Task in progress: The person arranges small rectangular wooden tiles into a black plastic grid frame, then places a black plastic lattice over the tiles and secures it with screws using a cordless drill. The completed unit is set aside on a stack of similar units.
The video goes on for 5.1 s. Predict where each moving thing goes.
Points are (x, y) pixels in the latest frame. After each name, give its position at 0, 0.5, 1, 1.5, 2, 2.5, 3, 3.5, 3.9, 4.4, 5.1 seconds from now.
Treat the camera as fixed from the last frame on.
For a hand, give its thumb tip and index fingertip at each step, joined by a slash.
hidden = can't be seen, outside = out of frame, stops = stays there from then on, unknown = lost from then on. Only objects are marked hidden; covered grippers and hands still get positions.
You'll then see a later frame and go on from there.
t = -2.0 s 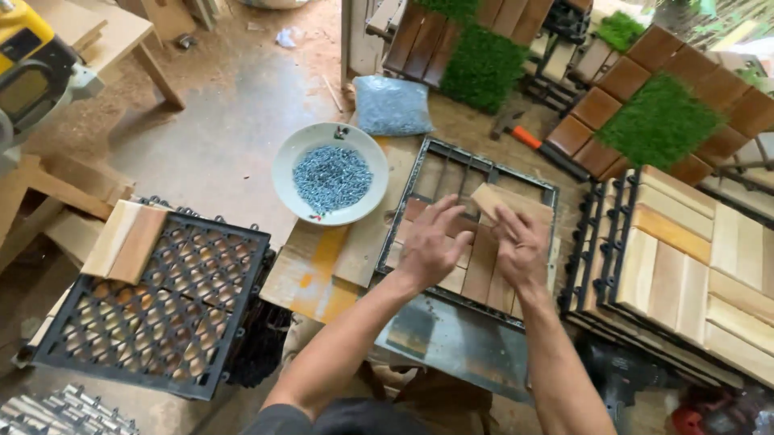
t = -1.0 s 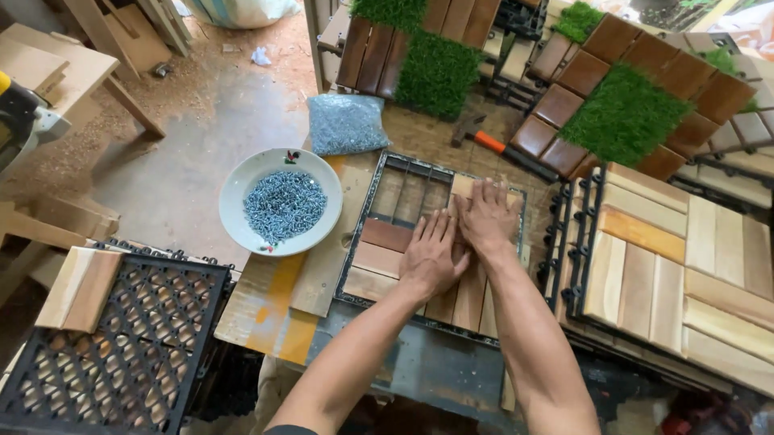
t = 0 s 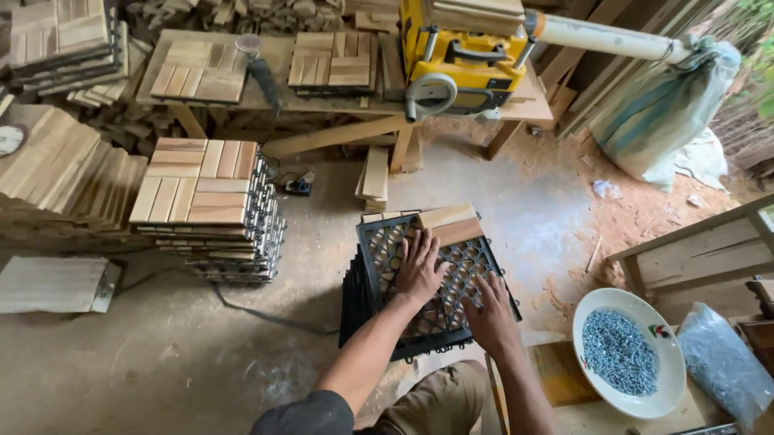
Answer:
brown wooden slat: (457, 232) (456, 243) (471, 316) outside outside outside outside outside outside stops
left hand: (449, 263)/(438, 236) (449, 264)/(437, 241) (461, 307)/(456, 308) outside outside outside outside outside outside outside (433, 238)/(422, 210)
right hand: (465, 299)/(478, 275) (453, 298)/(470, 271) (474, 345)/(494, 318) outside outside outside outside outside outside outside (438, 314)/(456, 290)

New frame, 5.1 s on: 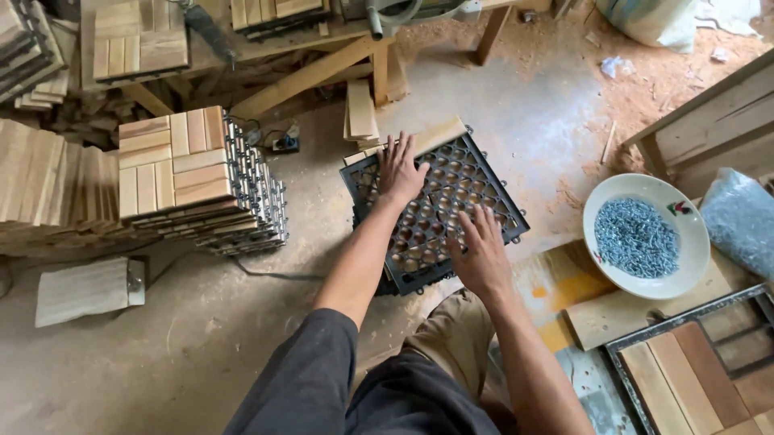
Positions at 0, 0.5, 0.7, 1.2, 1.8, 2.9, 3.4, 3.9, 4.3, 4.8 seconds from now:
pale wooden slat: (433, 138) (451, 229) (491, 234) (740, 340) (768, 339) (749, 344) stops
light tan wooden slat: hidden hidden hidden hidden hidden hidden (414, 254) (419, 253) (415, 256) (488, 272)
black plastic lattice: (435, 205) (435, 205) (435, 205) (435, 205) (435, 205) (435, 201) (419, 163) stops
left hand: (429, 165)/(412, 137) (449, 211)/(452, 213) (492, 203)/(497, 203) (735, 375)/(737, 340) outside/(763, 350) (423, 298)/(425, 248) (392, 240)/(397, 222) (402, 283)/(402, 262) (397, 279)/(403, 250) (490, 273)/(502, 271)
right hand: (447, 241)/(461, 213) (467, 244)/(467, 215) (496, 263)/(510, 235) (723, 338)/(757, 352) (651, 346)/(728, 343) (444, 281)/(443, 270) (438, 274)/(431, 234) (443, 270)/(431, 237) (433, 269)/(424, 238) (493, 297)/(498, 260)

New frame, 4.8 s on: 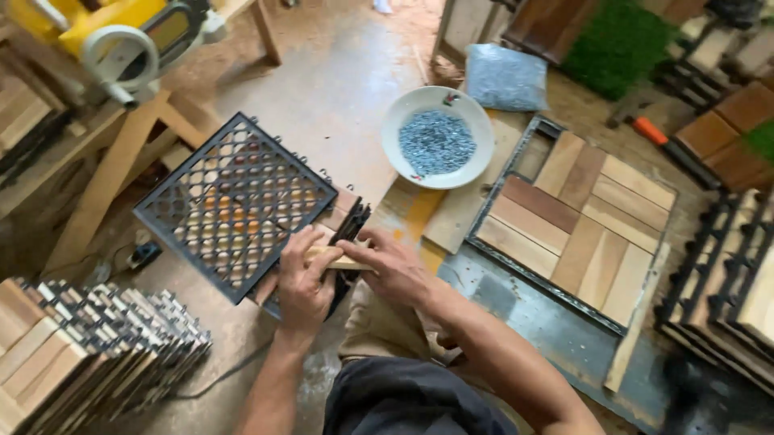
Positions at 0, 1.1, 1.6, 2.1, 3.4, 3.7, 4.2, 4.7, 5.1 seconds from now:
light tan wooden slat: (336, 257) (536, 145) (540, 142) (533, 148) stops
black plastic lattice: (236, 207) (236, 207) (236, 207) (236, 207) (236, 207) (236, 207) (245, 198) (226, 182) (273, 133)
left hand: (336, 258)/(340, 251) (537, 159)/(526, 132) (541, 173)/(535, 155) (542, 234)/(527, 204) (528, 287)/(519, 208) (492, 277)/(491, 236) (285, 261)/(250, 236) (255, 242)/(237, 225) (305, 244)/(284, 218)
right hand: (364, 270)/(339, 241) (508, 182)/(527, 162) (499, 196)/(524, 171) (537, 236)/(524, 214) (528, 186)/(542, 163) (535, 180)/(546, 160) (547, 178)/(552, 202) (547, 184)/(559, 196) (522, 191)/(538, 170)

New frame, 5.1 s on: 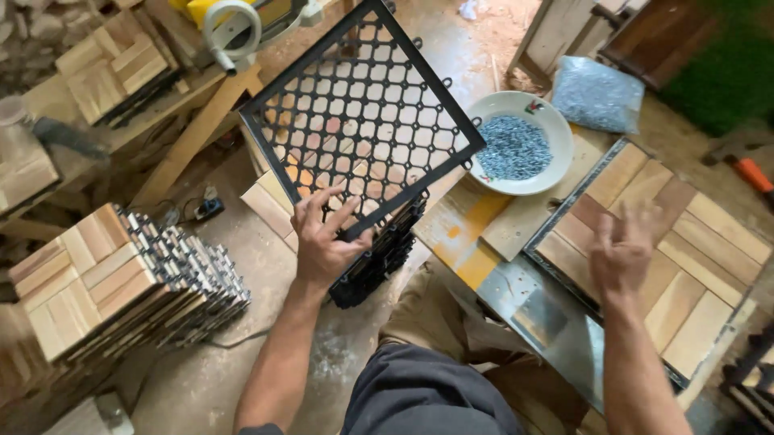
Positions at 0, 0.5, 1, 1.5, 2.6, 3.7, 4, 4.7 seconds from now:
black plastic lattice: (362, 118) (464, 132) (316, 176) (356, 150) outside (677, 257) (674, 261) (668, 249)
left hand: (370, 227)/(357, 199) (448, 229)/(426, 196) (289, 248)/(277, 243) (326, 251)/(302, 241) (431, 267)/(420, 283) (586, 263)/(593, 235) (585, 244)/(592, 220) (582, 217)/(570, 193)
right hand: (599, 218)/(620, 199) (516, 195)/(515, 181) (389, 209)/(389, 200) (439, 215)/(457, 193) (748, 394)/outside (740, 398)/(752, 380) (703, 401)/(728, 380) (685, 364)/(719, 354)

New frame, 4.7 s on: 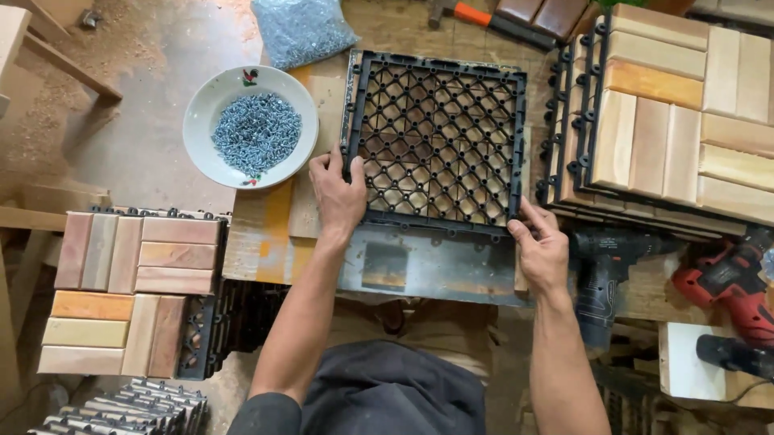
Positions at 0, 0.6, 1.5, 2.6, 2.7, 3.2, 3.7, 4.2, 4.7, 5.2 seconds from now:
black plastic lattice: (435, 143) (432, 138) (431, 135) (434, 140) (435, 140) (429, 148) (428, 161) (426, 152) stops
left hand: (358, 161)/(338, 143) (351, 167)/(336, 156) (444, 168)/(415, 129) (457, 126)/(428, 89) (457, 127)/(428, 90) (456, 90)/(430, 60) (451, 68)/(425, 59) (445, 62)/(425, 63) stops
right hand: (510, 223)/(525, 197) (508, 212)/(521, 191) (448, 177)/(467, 145) (496, 96)/(517, 83) (496, 98)/(517, 85) (499, 104)/(515, 88) (515, 71)/(518, 71) (516, 69)/(511, 72) (515, 71)/(512, 73) (501, 70)/(512, 73)

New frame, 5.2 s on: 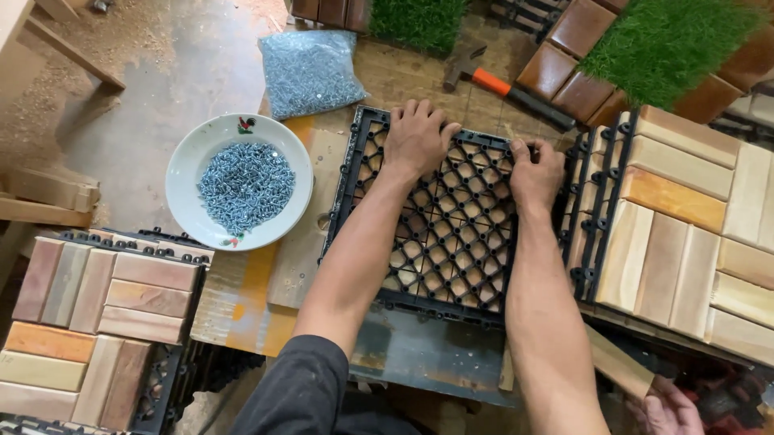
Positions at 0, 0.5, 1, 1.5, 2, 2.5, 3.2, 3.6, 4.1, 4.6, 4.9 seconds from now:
left hand: (458, 124)/(438, 128) (467, 126)/(452, 132) (467, 128)/(451, 130) (471, 128)/(458, 129) (473, 128)/(458, 131) (475, 130)/(463, 132) (430, 145)/(411, 115) (427, 160)/(396, 126) (435, 172)/(403, 130) (435, 184)/(419, 145) (434, 183)/(417, 144)
right hand: (515, 143)/(526, 146) (514, 141)/(527, 146) (512, 143)/(525, 147) (490, 137)/(497, 136) (490, 135)/(502, 141) (487, 138)/(504, 141) (470, 162)/(501, 135) (470, 184)/(510, 149) (446, 237)/(472, 201) (491, 139)/(535, 113) (476, 143)/(514, 121)

